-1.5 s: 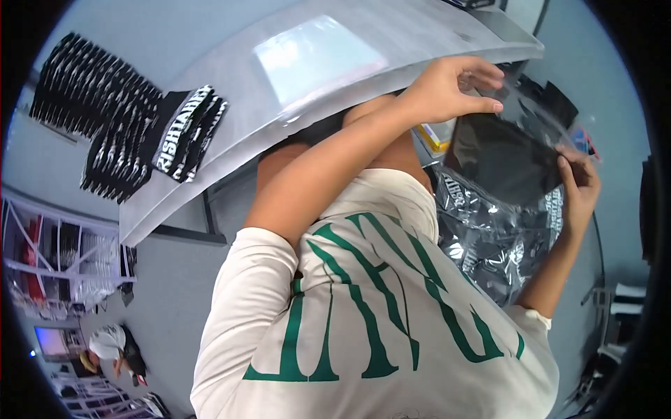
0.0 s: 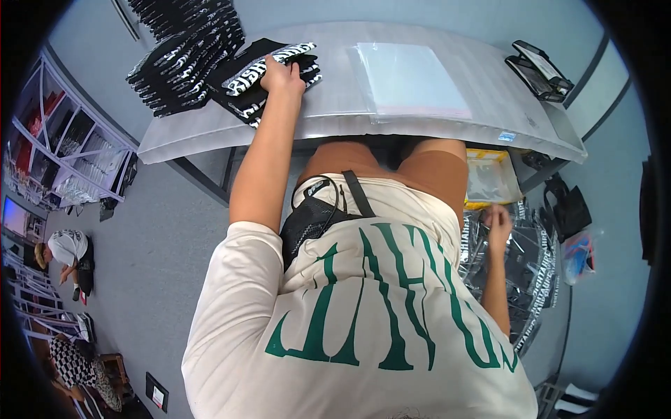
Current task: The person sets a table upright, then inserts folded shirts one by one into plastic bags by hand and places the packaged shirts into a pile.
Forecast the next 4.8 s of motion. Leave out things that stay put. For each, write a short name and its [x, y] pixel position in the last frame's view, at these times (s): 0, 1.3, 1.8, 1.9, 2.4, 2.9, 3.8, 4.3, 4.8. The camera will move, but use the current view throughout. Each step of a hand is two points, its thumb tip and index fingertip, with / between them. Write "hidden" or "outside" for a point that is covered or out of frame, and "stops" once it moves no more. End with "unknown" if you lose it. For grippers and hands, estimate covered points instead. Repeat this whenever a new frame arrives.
folded black shirt with white print: [257, 68] [420, 180] [438, 205] [440, 206] [463, 180] [471, 179] [457, 179] [456, 178] [458, 166]
left hand: [268, 57]/[275, 60] [354, 161]/[367, 135] [384, 189]/[394, 150] [381, 186]/[397, 154] [416, 123]/[429, 117] [385, 102]/[395, 91] [394, 95]/[394, 87] [396, 89]/[395, 81] [393, 81]/[400, 64]
right hand: [493, 209]/[489, 210] [461, 208]/[448, 180] [478, 233]/[468, 224] [485, 231]/[471, 225] [492, 221]/[474, 218] [493, 219]/[472, 205] [484, 219]/[466, 215] [484, 216]/[463, 214] [484, 208]/[465, 202]

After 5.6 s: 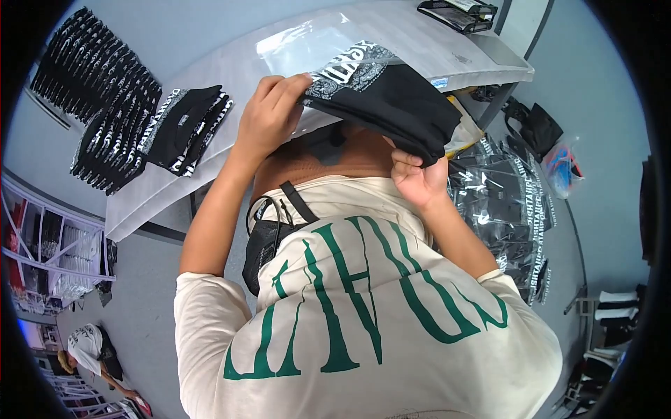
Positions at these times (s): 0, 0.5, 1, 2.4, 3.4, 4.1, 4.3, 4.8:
folded black shirt with white print: [386, 98] [385, 100] [400, 113] [468, 212] [483, 209] stops
clear plastic bag: [309, 49] [320, 60] [314, 62] [474, 202] [483, 209] stops
left hand: [292, 103]/[310, 79] [301, 107]/[325, 88] [397, 117]/[391, 73] [448, 168]/[452, 182] [439, 145]/[438, 148] [160, 159]/[165, 153] [159, 158]/[169, 157] [155, 151]/[171, 146]
right hand: [425, 133]/[406, 126] [420, 136]/[406, 130] [419, 144]/[398, 138] [497, 222]/[485, 219] [519, 234]/[516, 224] [446, 240]/[441, 243] [429, 219]/[425, 218] [420, 156]/[416, 154]

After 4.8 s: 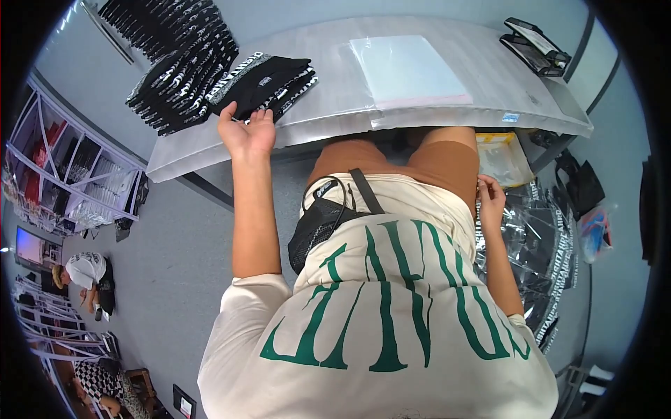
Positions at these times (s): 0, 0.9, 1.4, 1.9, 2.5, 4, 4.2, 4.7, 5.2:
folded black shirt with white print: [259, 83] [259, 86] [280, 102] [383, 182] [419, 192] [439, 159] [435, 161] [434, 164] [422, 174]
left hand: [235, 101]/[248, 103] [262, 90]/[270, 87] [259, 147]/[279, 141] [312, 163]/[328, 143] [378, 167]/[389, 141] [388, 85]/[395, 80] [377, 81]/[386, 80] [373, 106]/[382, 103] [381, 98]/[397, 81]
right hand: [482, 181]/[478, 178] [324, 108]/[316, 107] [303, 107]/[290, 109] [450, 171]/[427, 165] [481, 206]/[467, 189] [481, 189]/[476, 195] [478, 191]/[470, 196] [475, 194]/[462, 198] [472, 192]/[446, 186]

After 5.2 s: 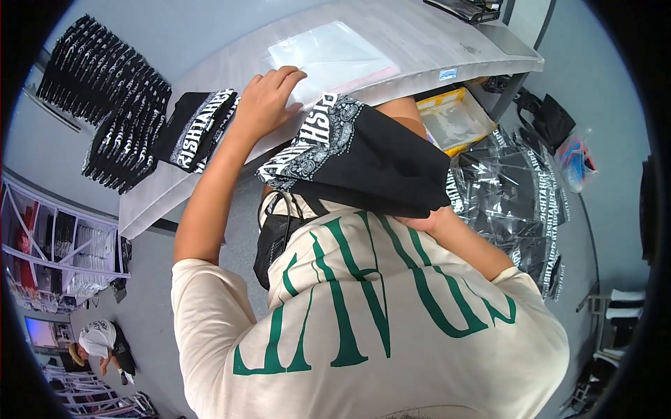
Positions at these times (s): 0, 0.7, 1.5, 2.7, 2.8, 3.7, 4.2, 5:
folded black shirt with white print: [365, 159] [381, 117] [389, 138] [398, 127] [403, 125] [411, 143] [472, 192] [476, 212]
clear plastic bag: [332, 61] [328, 59] [351, 68] [356, 62] [341, 56] [400, 121] [477, 177] [476, 213]
left hand: [295, 100]/[303, 79] [305, 122]/[331, 94] [320, 92]/[328, 75] [372, 150]/[377, 87] [402, 154]/[399, 75] [358, 135]/[361, 113] [461, 149]/[467, 154] [464, 178]/[460, 190]
right hand: [417, 163]/[388, 166] [429, 138]/[416, 139] [420, 145]/[389, 134] [420, 129]/[393, 118] [413, 131]/[389, 115] [427, 153]/[415, 147] [514, 205]/[500, 200] [506, 222]/[496, 215]

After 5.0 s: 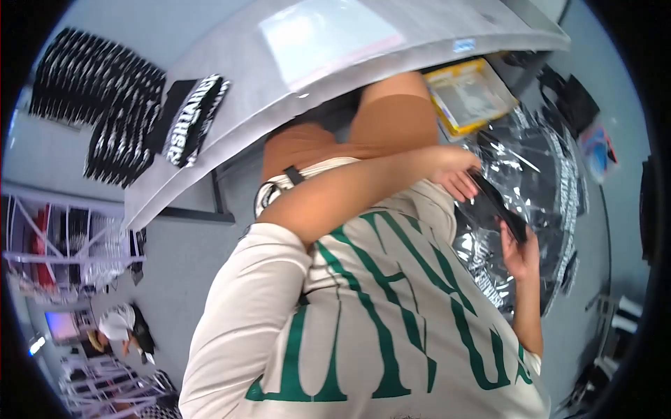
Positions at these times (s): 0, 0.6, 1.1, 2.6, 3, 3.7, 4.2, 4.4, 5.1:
folded black shirt with white print: [493, 204] [489, 207] [487, 195] [489, 180] [510, 188] [510, 188] hidden hidden hidden
folded black shirt with white print: [187, 117] [187, 117] [187, 117] [187, 117] [187, 117] [187, 117] [177, 115] [182, 121] [227, 187]
clear plastic bag: [493, 204] [490, 203] [488, 192] [494, 175] [510, 188] [510, 188] hidden hidden hidden
left hand: [481, 168]/[476, 180] [479, 165]/[478, 169] [474, 154]/[481, 152] [483, 118]/[488, 123] [351, 60]/[365, 60] [179, 126]/[192, 118] [178, 102]/[188, 103] [179, 116]/[185, 112] [186, 231]/[188, 204]
right hand: [524, 221]/[513, 211] [524, 216]/[508, 209] [525, 207]/[516, 198] [541, 190]/[539, 176] [572, 178]/[569, 174] [468, 210]/[461, 213] [452, 110]/[446, 108] [361, 111]/[353, 108] [231, 140]/[220, 156]

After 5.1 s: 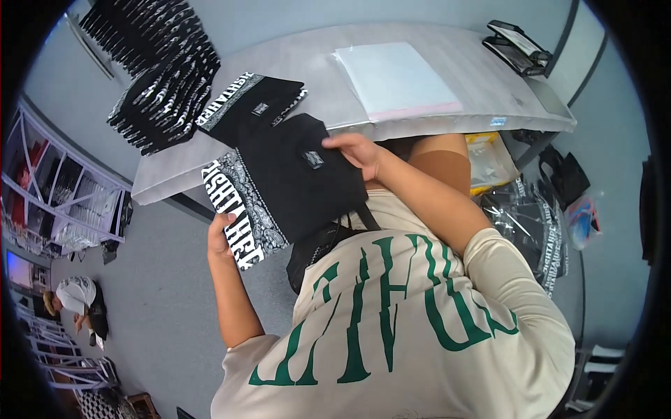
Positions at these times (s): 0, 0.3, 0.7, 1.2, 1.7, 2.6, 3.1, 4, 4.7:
folded black shirt with white print: [285, 186] [364, 183] [433, 205] [464, 179] [450, 175] [444, 179] [445, 180] [436, 169] [428, 173]
left hand: [233, 215]/[240, 189] [292, 195]/[301, 162] [397, 169]/[414, 152] [381, 123]/[382, 114] [375, 108]/[386, 96] [364, 116]/[376, 107] [365, 117]/[377, 111] [386, 110]/[395, 90] [391, 114]/[395, 102]
right hand: [325, 142]/[303, 152] [418, 178]/[398, 166] [506, 201]/[478, 195] [491, 207]/[474, 201] [485, 201]/[465, 200] [480, 200]/[458, 200] [482, 203]/[459, 202] [472, 198]/[466, 199] [466, 202]/[470, 210]

